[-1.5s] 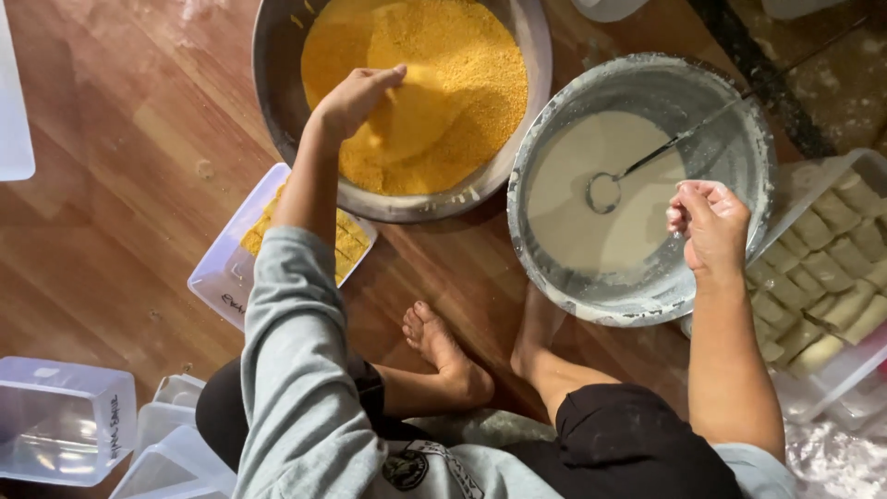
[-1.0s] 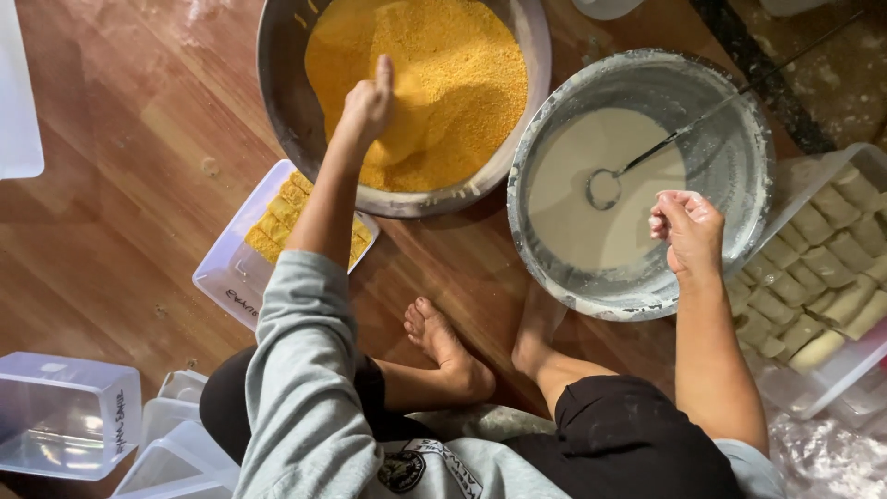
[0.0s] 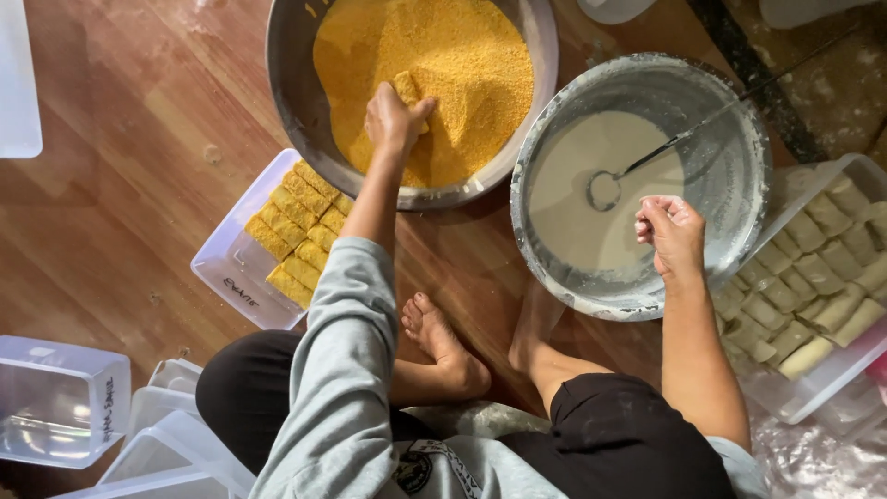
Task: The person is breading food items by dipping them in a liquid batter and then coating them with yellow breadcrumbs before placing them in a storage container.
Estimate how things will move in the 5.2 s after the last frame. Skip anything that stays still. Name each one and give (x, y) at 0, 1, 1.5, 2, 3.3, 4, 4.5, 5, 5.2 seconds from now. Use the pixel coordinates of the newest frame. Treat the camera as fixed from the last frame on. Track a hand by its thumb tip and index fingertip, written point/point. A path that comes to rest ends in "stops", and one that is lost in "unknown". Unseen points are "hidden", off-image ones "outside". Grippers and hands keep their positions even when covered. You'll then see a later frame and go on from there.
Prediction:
breaded spring roll: (409, 97) (262, 183) (273, 247) (253, 242) (278, 223) stops
left hand: (433, 103)/(404, 101) (267, 212)/(242, 191) (248, 265)/(247, 260) (249, 258)/(225, 253) (266, 294)/(275, 291) (327, 281)/(312, 279) (357, 238)/(340, 204) (517, 300)/(515, 269) (514, 301)/(512, 267)
right hand: (647, 204)/(648, 203) (607, 199)/(611, 195) (585, 204)/(587, 200) (579, 207)/(580, 203) (589, 200)/(590, 196) (640, 205)/(644, 199) (830, 276)/(838, 270) (802, 346)/(812, 325) (785, 341)/(797, 321)

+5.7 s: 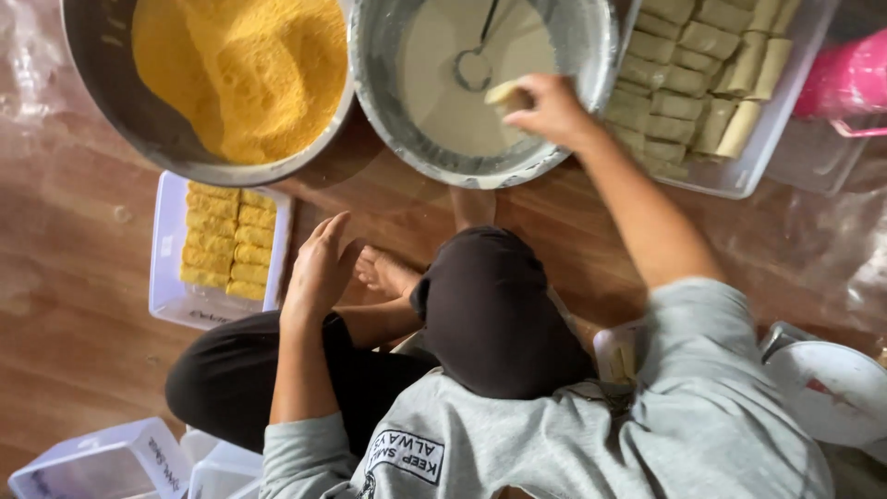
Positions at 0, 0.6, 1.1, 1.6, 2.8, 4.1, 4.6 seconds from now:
spring roll: (507, 94) (464, 131) (466, 107) (468, 107) (489, 111) (227, 120) hidden
left hand: (361, 247)/(347, 217) (349, 250)/(334, 222) (341, 264)/(329, 231) (343, 266)/(328, 239) (340, 270)/(325, 245) (316, 39)/(311, 32) (232, 148)/(209, 81)
right hand: (509, 127)/(516, 100) (458, 143)/(463, 140) (435, 84)/(444, 103) (463, 70)/(453, 94) (473, 91)/(478, 109) (443, 47)/(455, 63) (468, 53)/(479, 65)

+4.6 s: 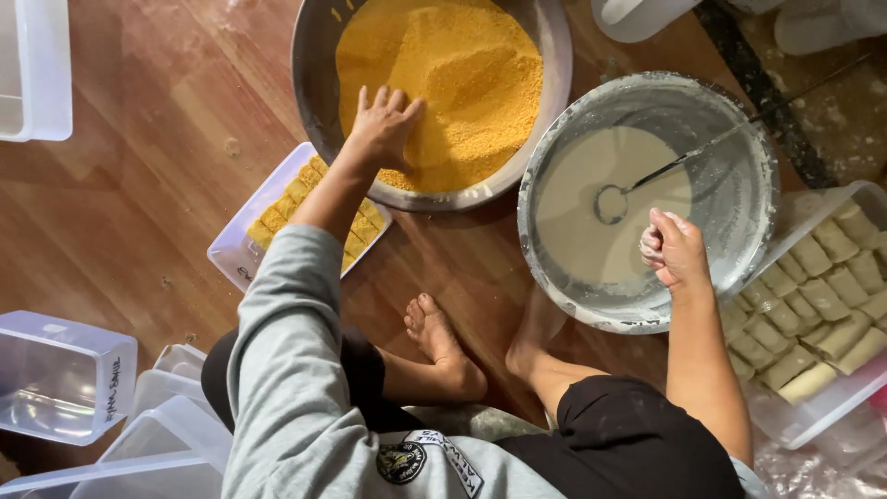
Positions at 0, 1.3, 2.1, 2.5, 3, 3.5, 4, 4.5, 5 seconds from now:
spring roll: hidden (438, 100) (356, 112) (259, 214) (281, 239) (299, 259) (315, 277) stops
left hand: (398, 162)/(418, 100) (445, 101)/(436, 98) (368, 114)/(366, 107) (274, 231)/(248, 219) (246, 242)/(269, 252) (278, 246)/(279, 251) (263, 255)/(277, 256) (326, 256)/(319, 272) (409, 233)/(401, 204)
right hand: (655, 213)/(658, 228) (646, 216)/(648, 232) (628, 208)/(635, 224) (598, 198)/(606, 212) (585, 197)/(594, 211) (588, 196)/(597, 210) (590, 196)/(598, 209) (657, 188)/(666, 202) (807, 313)/(810, 312)

